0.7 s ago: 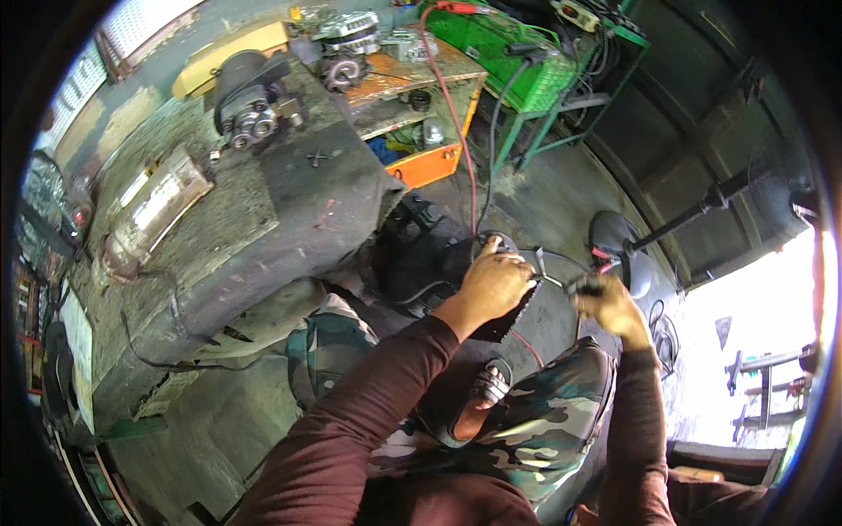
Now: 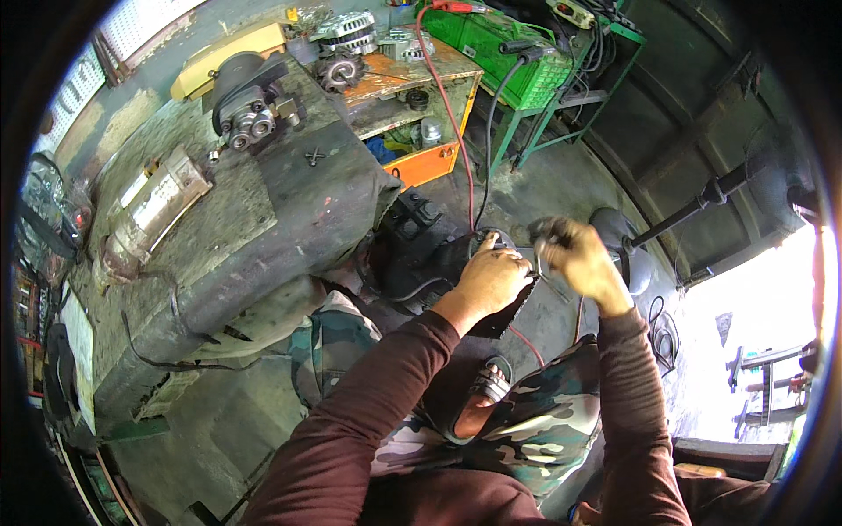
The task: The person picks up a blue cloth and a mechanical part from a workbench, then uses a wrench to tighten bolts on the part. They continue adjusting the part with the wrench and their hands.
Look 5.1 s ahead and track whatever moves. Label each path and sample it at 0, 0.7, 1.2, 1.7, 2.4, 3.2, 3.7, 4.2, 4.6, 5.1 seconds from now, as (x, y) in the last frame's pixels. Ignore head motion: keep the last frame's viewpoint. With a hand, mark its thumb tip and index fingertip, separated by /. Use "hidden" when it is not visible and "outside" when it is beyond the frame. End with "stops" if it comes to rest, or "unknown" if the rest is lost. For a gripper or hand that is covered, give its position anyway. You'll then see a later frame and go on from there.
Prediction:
Y-shaped metal socket wrench: (543, 245) (545, 260) (567, 284) (545, 266) (588, 259) (574, 258) (570, 254) (582, 263) (571, 260) (570, 266)
long thin bolt with dark end piece: hidden hidden hidden hidden hidden hidden (542, 282) (450, 159) (235, 143) (275, 178)
left hand: (530, 279)/(523, 273) (526, 278)/(519, 269) (524, 278)/(517, 267) (517, 279)/(512, 267) (501, 283)/(505, 264) (509, 275)/(505, 260) (558, 267)/(546, 249) (410, 115)/(396, 111) (184, 159)/(187, 159) (261, 219)/(249, 204)
right hand: (548, 259)/(544, 247) (560, 283)/(553, 260) (563, 296)/(560, 280) (535, 270)/(550, 281) (585, 268)/(580, 257) (571, 264)/(567, 257) (569, 261)/(565, 253) (577, 271)/(575, 261) (569, 271)/(567, 264) (566, 271)/(564, 267)

